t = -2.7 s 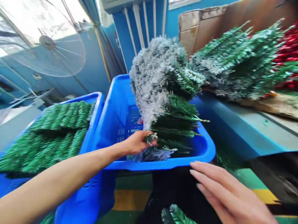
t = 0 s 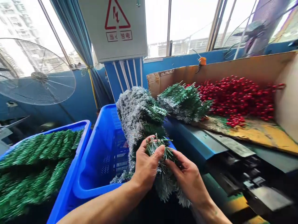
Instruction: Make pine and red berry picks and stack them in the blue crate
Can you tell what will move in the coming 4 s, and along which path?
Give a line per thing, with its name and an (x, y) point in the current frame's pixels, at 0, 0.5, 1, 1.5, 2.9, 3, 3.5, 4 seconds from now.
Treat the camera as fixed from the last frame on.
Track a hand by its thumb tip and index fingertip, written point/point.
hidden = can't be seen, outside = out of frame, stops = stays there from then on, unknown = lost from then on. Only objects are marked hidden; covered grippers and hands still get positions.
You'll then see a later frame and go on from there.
bunch of frosted pine sprigs: (165, 169) (201, 184) (208, 189) (215, 201) (231, 219) (231, 219) (233, 220) outside
left hand: (164, 146)/(154, 136) (196, 157)/(192, 156) (202, 162)/(208, 163) (201, 170)/(196, 166) (216, 188)/(219, 188) (218, 188)/(218, 188) (210, 174)/(208, 179) (200, 170)/(197, 171)
right hand: (166, 160)/(164, 148) (205, 172)/(203, 163) (209, 178)/(207, 169) (214, 186)/(216, 178) (224, 196)/(223, 184) (224, 195)/(223, 186) (226, 189)/(229, 186) (238, 193)/(240, 189)

